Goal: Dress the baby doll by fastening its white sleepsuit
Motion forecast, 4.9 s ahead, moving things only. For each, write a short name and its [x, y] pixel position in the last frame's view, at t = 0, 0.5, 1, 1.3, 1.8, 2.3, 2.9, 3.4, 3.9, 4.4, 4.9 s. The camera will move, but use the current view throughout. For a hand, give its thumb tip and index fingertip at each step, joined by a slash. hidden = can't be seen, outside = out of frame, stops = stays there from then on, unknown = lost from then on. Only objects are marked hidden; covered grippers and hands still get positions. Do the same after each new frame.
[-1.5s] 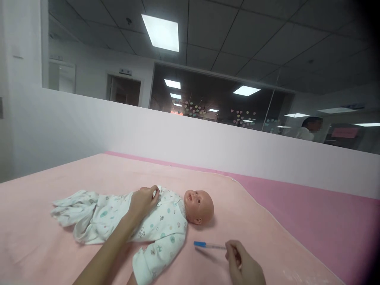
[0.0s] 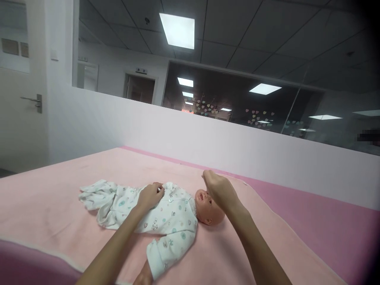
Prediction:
glass thermometer with blue end: [232, 172] [223, 199] [218, 247] [214, 237] [218, 250] stops
white patterned sleepsuit: [153, 215] [153, 215] [153, 215] [153, 215] [151, 206] [152, 206] [152, 206] [151, 206] [157, 217] stops
left hand: [164, 189]/[164, 192] [169, 188]/[169, 191] [189, 202]/[188, 203] [188, 202]/[189, 204] [183, 198]/[185, 201] [184, 200]/[188, 200] [183, 199]/[187, 201] [183, 200]/[188, 198] [172, 202]/[179, 192] [172, 199]/[180, 187] [173, 197]/[178, 183]
right hand: [213, 169]/[211, 176] [237, 203]/[237, 207] [223, 255]/[225, 266] [215, 243]/[212, 248] [187, 198]/[182, 192] [189, 204]/[183, 197] [187, 204]/[182, 195] [189, 202]/[182, 196] [188, 204]/[180, 204] [175, 205]/[172, 203] [175, 203]/[172, 201]

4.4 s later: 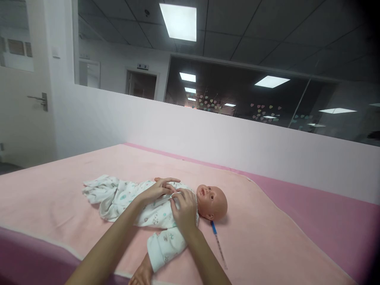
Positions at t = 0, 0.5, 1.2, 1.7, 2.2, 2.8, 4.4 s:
white patterned sleepsuit: [153, 211] [152, 212] [153, 212] [150, 211] [146, 214] [146, 214] [157, 209]
left hand: [172, 194]/[181, 182] [173, 192]/[179, 177] [175, 192]/[180, 181] [159, 195]/[169, 185] [159, 197]/[168, 187] [160, 194]/[168, 179] [183, 185]/[181, 190]
right hand: [175, 199]/[172, 198] [176, 197]/[172, 195] [178, 196]/[175, 196] [172, 197]/[167, 196] [158, 200]/[157, 197] [160, 197]/[162, 194] unknown

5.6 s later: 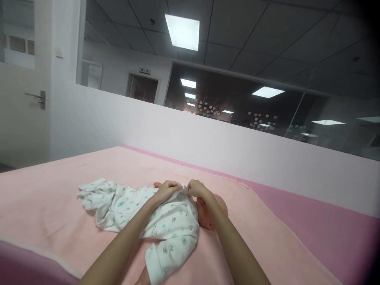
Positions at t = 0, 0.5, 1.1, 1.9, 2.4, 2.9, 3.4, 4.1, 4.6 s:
left hand: [182, 187]/[184, 191] [182, 190]/[183, 194] [184, 197]/[186, 199] [169, 184]/[170, 184] [171, 187]/[167, 192] [171, 187]/[167, 191] [171, 187]/[167, 191] [175, 180]/[175, 175] [183, 185]/[184, 189]
right hand: [188, 186]/[190, 185] [185, 187]/[188, 184] [197, 198]/[194, 195] [170, 190]/[168, 190] [220, 175]/[219, 173] [219, 192]/[214, 191] [220, 192]/[214, 195] [223, 191]/[218, 189] [185, 202]/[185, 206]

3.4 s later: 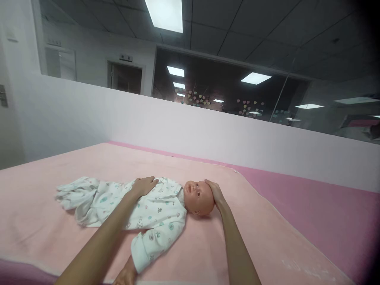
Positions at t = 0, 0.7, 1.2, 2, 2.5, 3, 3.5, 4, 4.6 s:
glass thermometer with blue end: hidden hidden hidden hidden [180, 180] [169, 177] [202, 187] [208, 241] [208, 240]
left hand: [158, 179]/[155, 184] [161, 172]/[162, 167] [168, 175]/[170, 180] [170, 179]/[171, 182] [169, 180]/[171, 187] [160, 174]/[162, 171] [168, 178]/[174, 177] [177, 187]/[179, 189] [173, 185]/[176, 184]
right hand: [205, 179]/[200, 182] [208, 177]/[204, 177] [171, 192]/[171, 196] [165, 189]/[168, 189] [197, 174]/[193, 171] [186, 180]/[183, 175] [220, 205]/[230, 201] [216, 246]/[217, 244] [173, 198]/[169, 189]

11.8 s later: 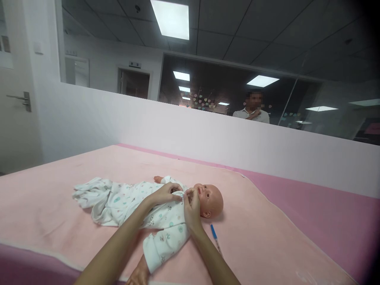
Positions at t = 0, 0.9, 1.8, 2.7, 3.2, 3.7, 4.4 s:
left hand: [182, 198]/[184, 195] [181, 195]/[184, 194] [183, 190]/[185, 190] [182, 195]/[183, 192] [183, 195]/[184, 192] [182, 192]/[183, 195] [183, 195]/[182, 195]

